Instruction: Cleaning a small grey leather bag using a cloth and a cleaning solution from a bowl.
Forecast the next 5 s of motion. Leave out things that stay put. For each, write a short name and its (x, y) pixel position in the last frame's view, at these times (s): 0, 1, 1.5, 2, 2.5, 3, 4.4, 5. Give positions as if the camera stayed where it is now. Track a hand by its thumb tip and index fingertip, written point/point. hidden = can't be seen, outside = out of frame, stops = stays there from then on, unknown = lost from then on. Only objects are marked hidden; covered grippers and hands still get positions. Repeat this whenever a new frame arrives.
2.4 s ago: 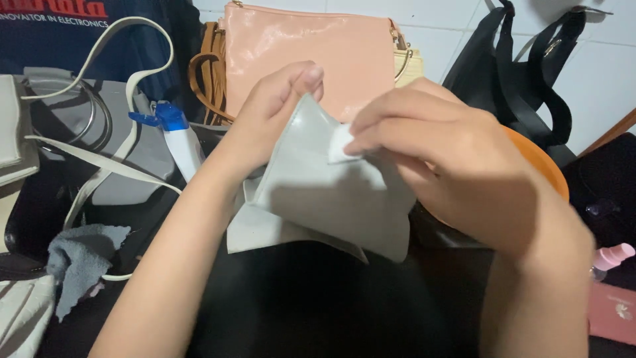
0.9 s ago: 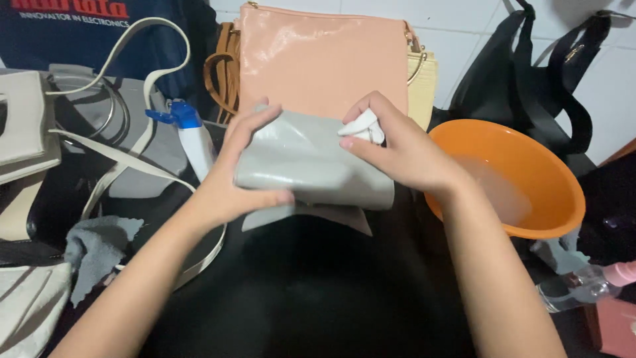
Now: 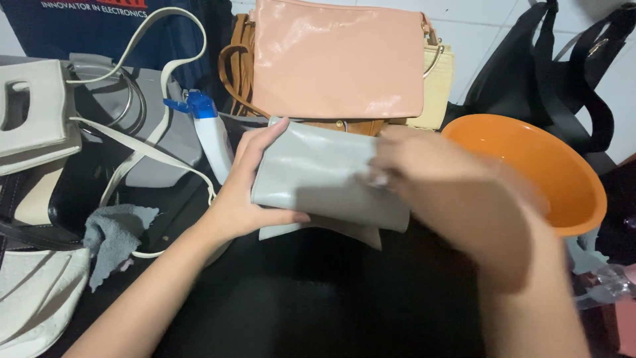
small grey leather bag: (328, 181) (356, 208) (346, 209) (348, 208) (354, 200) (348, 199) (349, 187) (342, 194)
small white cleaning cloth: (376, 177) (347, 231) (349, 238) (341, 230) (333, 211) (340, 190) (468, 179) (425, 190)
left hand: (307, 221)/(285, 123) (347, 245)/(318, 181) (343, 240)/(304, 175) (341, 247)/(308, 182) (357, 258)/(320, 186) (354, 254)/(316, 188) (331, 225)/(269, 140) (240, 145)/(290, 131)
right hand: (380, 177)/(375, 184) (361, 253)/(346, 241) (355, 260)/(343, 251) (349, 251)/(334, 239) (346, 218)/(340, 210) (351, 202)/(343, 195) (469, 181)/(469, 169) (430, 202)/(444, 185)

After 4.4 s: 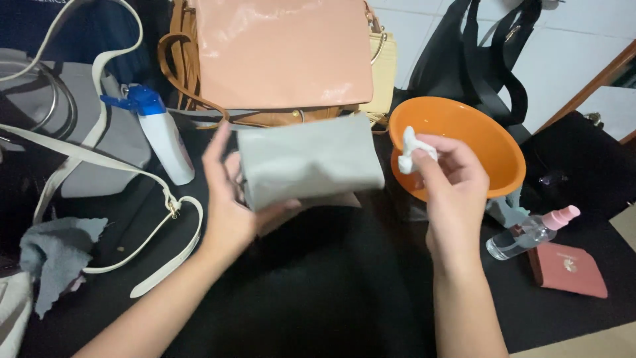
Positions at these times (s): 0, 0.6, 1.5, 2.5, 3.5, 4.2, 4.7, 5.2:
small grey leather bag: (308, 167) (302, 176) (291, 215) (314, 206) (314, 196) (345, 235) (306, 230) (315, 209)
small white cleaning cloth: (412, 150) (376, 162) (315, 176) (316, 191) (321, 194) (389, 257) (357, 221) (316, 242)
left hand: (295, 205)/(222, 127) (191, 134)/(243, 118) (290, 153)/(254, 142) (269, 205)/(302, 179) (303, 168)/(295, 177) (342, 245)/(321, 262) (326, 242)/(306, 240) (280, 226)/(310, 225)
right hand: (413, 152)/(412, 141) (382, 172)/(392, 156) (340, 182)/(326, 173) (318, 181)/(309, 183) (331, 195)/(321, 192) (397, 271)/(388, 259) (366, 230)/(360, 224) (324, 264)/(320, 250)

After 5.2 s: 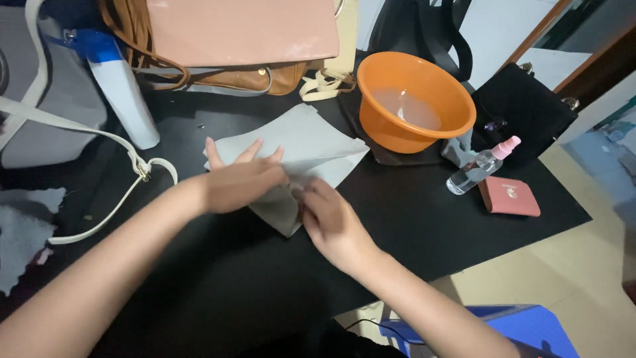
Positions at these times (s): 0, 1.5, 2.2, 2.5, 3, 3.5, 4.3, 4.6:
small white cleaning cloth: (298, 191) (326, 172) (327, 166) (340, 164) (337, 163) (306, 237) (324, 143) (299, 160)
left hand: (261, 180)/(290, 178) (258, 166)/(286, 164) (282, 171)/(296, 169) (286, 174)/(301, 162) (287, 171)/(299, 158) (272, 181)/(285, 165) (279, 191)/(280, 188) (274, 186)/(275, 175)
right hand: (308, 210)/(303, 198) (332, 187)/(332, 183) (324, 191)/(328, 191) (343, 179)/(341, 181) (345, 171)/(339, 170) (317, 232)/(306, 236) (331, 160)/(321, 152) (307, 175)/(299, 166)

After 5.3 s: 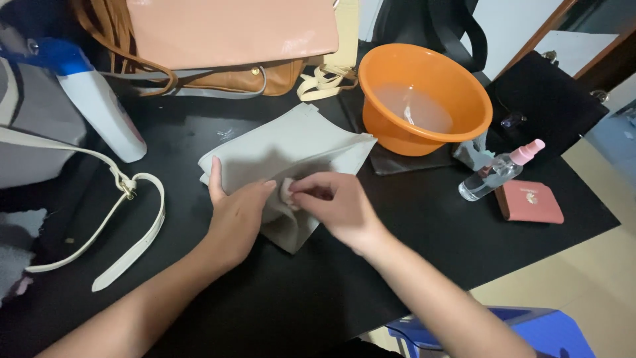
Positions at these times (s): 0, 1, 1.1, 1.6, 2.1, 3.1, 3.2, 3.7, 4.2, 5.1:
small grey leather bag: (288, 167) (287, 168) (288, 168) (289, 169) (291, 166) (280, 163) (282, 162) (282, 160) (280, 176) (292, 182)
small white cleaning cloth: (288, 192) (287, 201) (294, 204) (324, 184) (317, 226) (365, 149) (358, 147) (296, 199) (315, 138) (253, 148)
left hand: (272, 203)/(262, 161) (280, 205)/(282, 173) (277, 200)/(284, 174) (281, 204)/(283, 190) (303, 211)/(297, 184) (302, 246)/(329, 208) (307, 242)/(330, 231) (309, 274)/(321, 207) (267, 210)/(206, 129) (271, 222)/(210, 144)
right hand: (293, 194)/(287, 187) (305, 208)/(294, 205) (305, 220)/(296, 214) (330, 196)/(328, 199) (326, 223)/(323, 236) (371, 148)/(364, 144) (358, 147)/(352, 141) (303, 202)/(295, 207) (315, 145)/(316, 146) (273, 148)/(261, 156)

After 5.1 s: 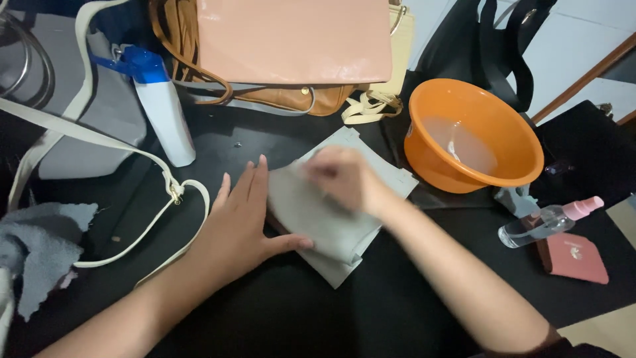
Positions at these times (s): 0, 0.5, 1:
small white cleaning cloth: (300, 169) (339, 155) (304, 211)
right hand: (320, 172)/(307, 178) (340, 160)/(333, 161) (305, 212)/(301, 218)

